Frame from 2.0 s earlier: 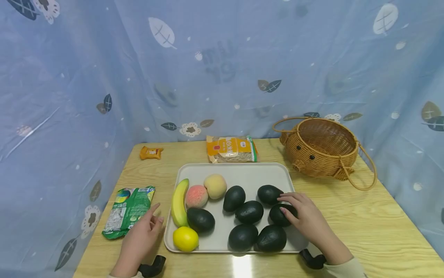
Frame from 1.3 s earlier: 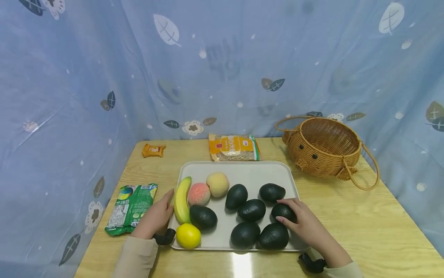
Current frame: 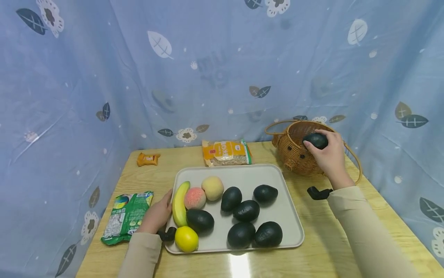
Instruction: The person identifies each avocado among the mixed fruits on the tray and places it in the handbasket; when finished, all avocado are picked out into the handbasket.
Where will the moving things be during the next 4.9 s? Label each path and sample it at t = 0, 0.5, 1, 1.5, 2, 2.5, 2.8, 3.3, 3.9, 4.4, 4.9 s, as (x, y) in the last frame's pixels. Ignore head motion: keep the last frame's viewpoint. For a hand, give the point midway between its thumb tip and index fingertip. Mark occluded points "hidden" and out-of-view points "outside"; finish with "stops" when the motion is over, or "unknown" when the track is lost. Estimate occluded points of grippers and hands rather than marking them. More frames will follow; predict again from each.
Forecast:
dark green avocado: (316, 141) (314, 141) (318, 146) (322, 152) stops
dark green avocado: (268, 235) (268, 235) (268, 235) (268, 235) (268, 234) (264, 234) (269, 230) (291, 183) (306, 143) stops
right hand: (312, 137) (312, 137) (294, 159) (265, 210) (264, 226) (258, 236) (264, 231) (288, 183) (307, 140) (310, 138) (266, 155)

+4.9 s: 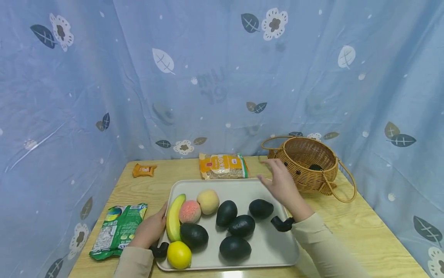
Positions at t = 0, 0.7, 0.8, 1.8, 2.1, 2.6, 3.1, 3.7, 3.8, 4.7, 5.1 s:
dark green avocado: (194, 236) (194, 236) (194, 236) (208, 218) (238, 185) (285, 157) (305, 154) (306, 160) (306, 162) hidden hidden
right hand: (262, 169) (187, 235) (187, 239) (203, 223) (232, 187) (281, 155) (303, 153) (287, 168) (277, 178) (257, 209) (258, 205)

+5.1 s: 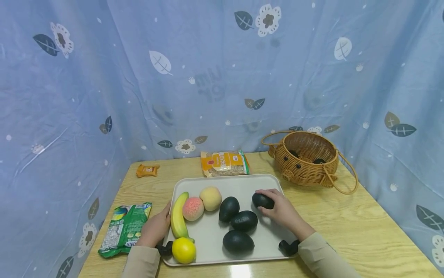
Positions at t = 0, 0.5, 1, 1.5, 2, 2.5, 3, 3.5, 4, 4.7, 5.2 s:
dark green avocado: (263, 201) (283, 167) (301, 149) (303, 151) (303, 158) (303, 158) (303, 158) (303, 158) (303, 158) hidden hidden
dark green avocado: (238, 242) (238, 242) (238, 242) (238, 242) (238, 242) (237, 242) (235, 240) (234, 238) (249, 204) (296, 153) (307, 152)
right hand: (259, 200) (279, 167) (300, 147) (304, 146) (271, 173) (234, 247) (230, 253) (229, 247) (244, 207) (295, 152) (308, 149)

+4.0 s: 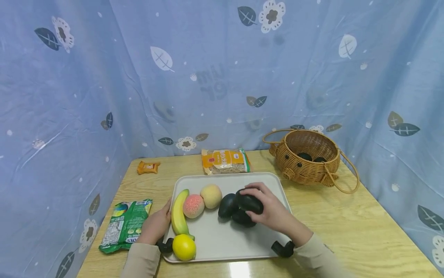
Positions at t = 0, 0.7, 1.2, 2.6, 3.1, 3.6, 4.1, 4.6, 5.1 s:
dark green avocado: (250, 202) (298, 152) (309, 151) (312, 157) stops
dark green avocado: (243, 219) (243, 219) (243, 219) (244, 219) (259, 196) (291, 157) (301, 149) (306, 148) (304, 154)
right hand: (245, 205) (296, 150) (309, 147) (240, 223) (257, 199) (288, 158) (301, 149) (305, 148) (257, 177)

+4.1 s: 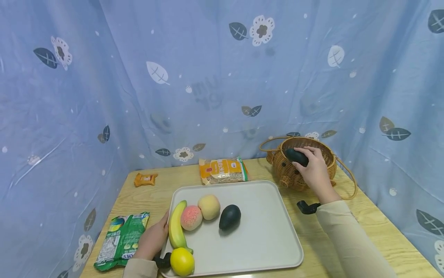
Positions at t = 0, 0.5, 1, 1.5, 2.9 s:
dark green avocado: (230, 218) (230, 218) (230, 218) (230, 218) (276, 175)
right hand: (297, 157) (301, 155) (255, 186) (226, 219) (271, 177)

